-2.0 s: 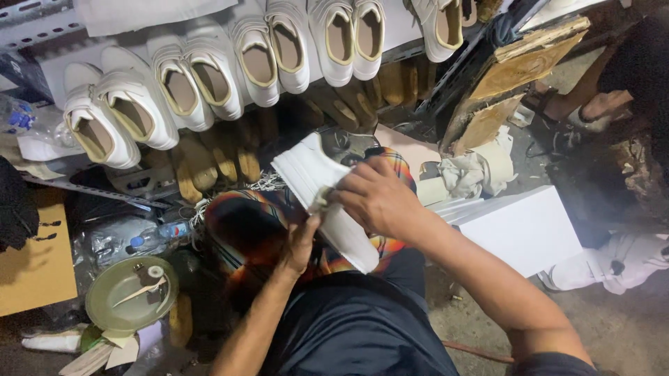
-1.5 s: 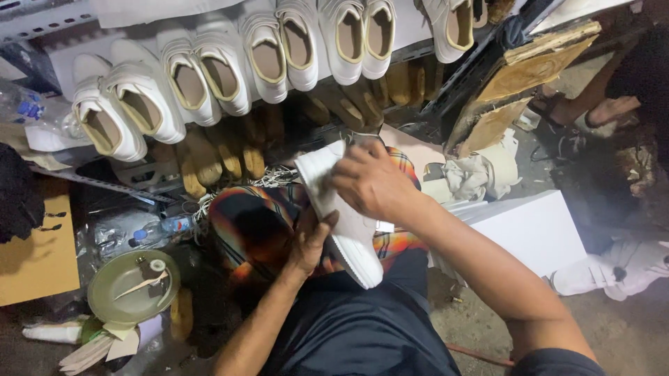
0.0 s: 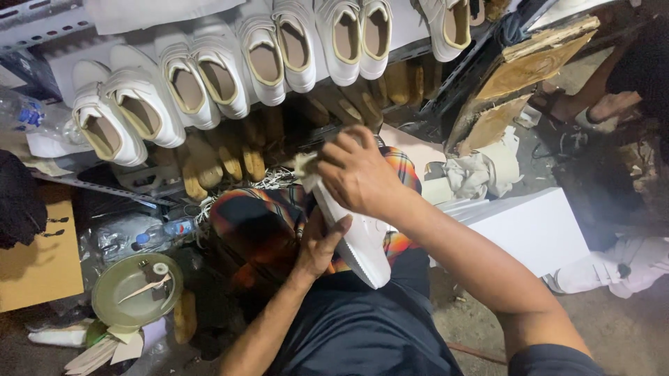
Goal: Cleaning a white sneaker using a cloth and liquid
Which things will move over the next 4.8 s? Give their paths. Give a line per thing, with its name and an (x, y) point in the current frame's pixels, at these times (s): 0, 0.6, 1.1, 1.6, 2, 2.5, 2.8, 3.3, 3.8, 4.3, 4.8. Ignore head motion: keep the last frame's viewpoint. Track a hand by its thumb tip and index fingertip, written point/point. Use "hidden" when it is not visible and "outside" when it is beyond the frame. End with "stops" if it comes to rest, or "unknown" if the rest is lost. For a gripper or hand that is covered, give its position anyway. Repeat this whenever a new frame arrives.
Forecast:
white sneaker with velcro straps: (347, 219) (343, 209) (325, 189) (312, 176) (317, 174) (328, 180) (318, 176) (312, 186) (322, 183) stops
small beige cloth: (306, 167) (311, 180) (314, 192) (346, 167) (415, 153) (407, 137) (398, 132) (385, 129) (413, 138) (334, 199) (341, 193)
left hand: (354, 214)/(341, 202) (343, 210)/(330, 201) (337, 200)/(319, 183) (326, 190)/(315, 183) (327, 187)/(300, 174) (295, 215)/(319, 220) (260, 223)/(310, 226) (254, 215)/(286, 192) (282, 220)/(306, 196) (295, 216)/(300, 193) (303, 214)/(306, 191)
right hand: (321, 176)/(329, 178) (331, 183)/(325, 179) (331, 191)/(328, 190) (357, 178)/(347, 168) (419, 159)/(416, 152) (411, 143)/(408, 144) (399, 137)/(396, 133) (391, 134)/(390, 128) (415, 149)/(414, 136) (349, 209)/(338, 196) (361, 201)/(347, 189)

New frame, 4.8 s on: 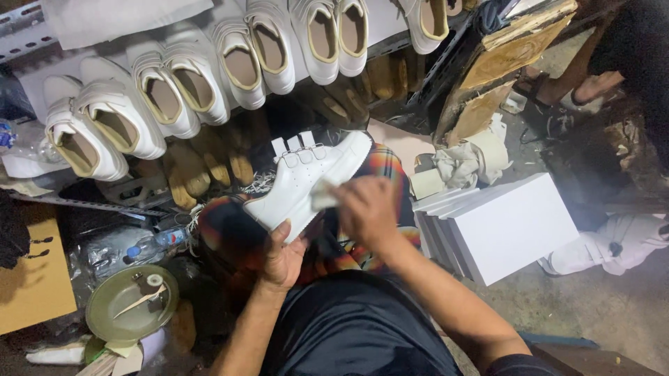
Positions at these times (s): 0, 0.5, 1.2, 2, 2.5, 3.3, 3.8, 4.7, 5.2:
white sneaker with velcro straps: (306, 183) (312, 180) (307, 179) (307, 186) (310, 187) (306, 180) (304, 189) (301, 206) (304, 208)
small beige cloth: (324, 194) (335, 185) (327, 188) (320, 195) (312, 205) (302, 211) (329, 184) (358, 157) (360, 173)
left hand: (287, 218)/(289, 195) (299, 215)/(299, 195) (302, 218)/(288, 193) (300, 218)/(291, 195) (300, 221)/(298, 199) (299, 220)/(297, 200) (297, 226)/(289, 203) (279, 246)/(274, 209) (283, 248)/(270, 209)
right hand: (345, 201)/(330, 190) (351, 192)/(341, 181) (343, 194)/(330, 183) (337, 197)/(322, 196) (332, 201)/(318, 201) (320, 225)/(307, 211) (348, 187)/(335, 176) (371, 165)/(364, 159) (366, 181)/(361, 174)

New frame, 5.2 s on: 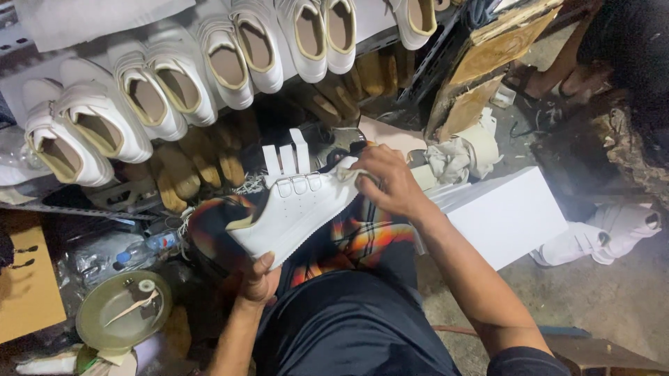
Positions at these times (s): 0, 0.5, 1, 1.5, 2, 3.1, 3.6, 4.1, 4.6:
white sneaker with velcro straps: (296, 209) (297, 211) (296, 208) (296, 208) (293, 202) (301, 182) (297, 180) (298, 192) (298, 193)
small beige cloth: (351, 172) (342, 178) (350, 170) (362, 156) (367, 161) (308, 199) (304, 213) (338, 156) (346, 149)
left hand: (276, 250)/(261, 211) (279, 248)/(262, 212) (277, 247)/(264, 213) (250, 250)/(263, 211) (250, 244)/(277, 211) (283, 214)/(296, 198) (283, 212)/(290, 201) (288, 226)/(285, 203) (290, 229)/(281, 206)
right hand: (358, 180)/(352, 173) (352, 186)/(347, 179) (359, 177)/(353, 169) (371, 161)/(362, 156) (368, 170)/(361, 162) (326, 213)/(313, 200) (323, 216)/(308, 203) (355, 164)/(343, 153) (360, 160)/(353, 151)

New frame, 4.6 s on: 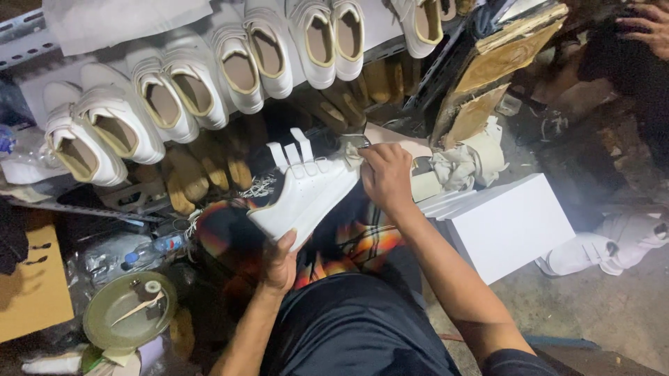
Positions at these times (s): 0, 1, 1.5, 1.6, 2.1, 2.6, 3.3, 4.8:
white sneaker with velcro straps: (304, 195) (310, 186) (313, 192) (316, 187) (319, 185) (309, 183) (300, 198) (295, 211)
small beige cloth: (352, 153) (291, 213) (288, 199) (273, 219) (275, 220) (271, 223) (322, 163) (338, 166)
left hand: (297, 230)/(288, 208) (307, 224)/(299, 205) (310, 230)/(301, 210) (300, 229)/(302, 209) (307, 220)/(303, 217) (307, 218)/(299, 212) (301, 232)/(284, 206) (296, 253)/(266, 216)
right hand: (366, 164)/(359, 155) (313, 213)/(299, 205) (307, 202)/(293, 196) (287, 222)/(272, 214) (281, 216)/(284, 212) (284, 222)/(282, 220) (337, 172)/(326, 160) (354, 176)/(344, 171)

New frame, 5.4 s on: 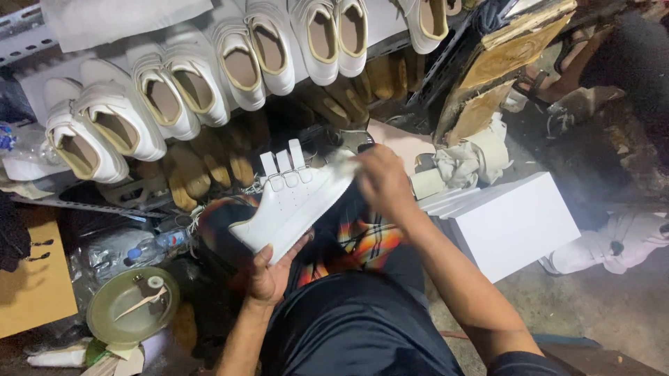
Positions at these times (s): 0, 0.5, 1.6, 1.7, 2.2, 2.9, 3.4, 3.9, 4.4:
white sneaker with velcro straps: (294, 207) (295, 204) (297, 184) (295, 185) (299, 194) (278, 181) stops
small beige cloth: (344, 163) (342, 160) (313, 192) (310, 203) (368, 135) (358, 138) (360, 151) (320, 205) (325, 202)
left hand: (270, 247)/(274, 214) (265, 244)/(289, 216) (285, 225)/(282, 202) (277, 224)/(285, 208) (254, 227)/(258, 189) (270, 202)/(279, 179) (266, 197)/(292, 181) (272, 197)/(291, 183) (279, 198)/(295, 184)
right hand: (359, 171)/(349, 161) (355, 173)/(347, 160) (325, 201)/(313, 189) (326, 206)/(314, 197) (372, 145)/(369, 139) (358, 153)/(357, 141) (369, 167)/(365, 150) (327, 219)/(319, 204) (342, 208)/(329, 198)

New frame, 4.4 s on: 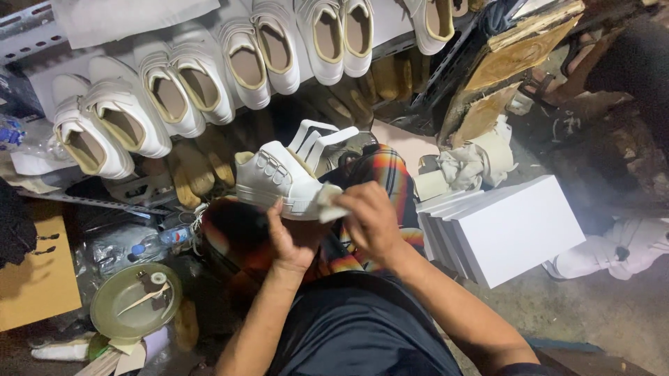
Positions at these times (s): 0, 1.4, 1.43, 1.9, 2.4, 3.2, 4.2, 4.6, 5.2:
white sneaker with velcro straps: (284, 184) (310, 192) (309, 192) (307, 194) (311, 196) (306, 197) stops
small beige cloth: (330, 203) (339, 219) (339, 219) (336, 215) (313, 218) (316, 227) (328, 220) (331, 221) (322, 224)
left hand: (285, 198)/(301, 184) (286, 198)/(313, 186) (286, 198)/(313, 187) (284, 195)/(314, 187) (290, 199)/(318, 192) (285, 210)/(308, 199) (279, 207)/(308, 193) stops
right hand: (346, 209)/(334, 199) (344, 227)/(334, 213) (344, 226)/(334, 210) (339, 217)/(329, 200) (320, 225)/(313, 218) (321, 239)/(314, 224) (333, 226)/(325, 217) (336, 234)/(328, 224) (333, 230)/(328, 221)

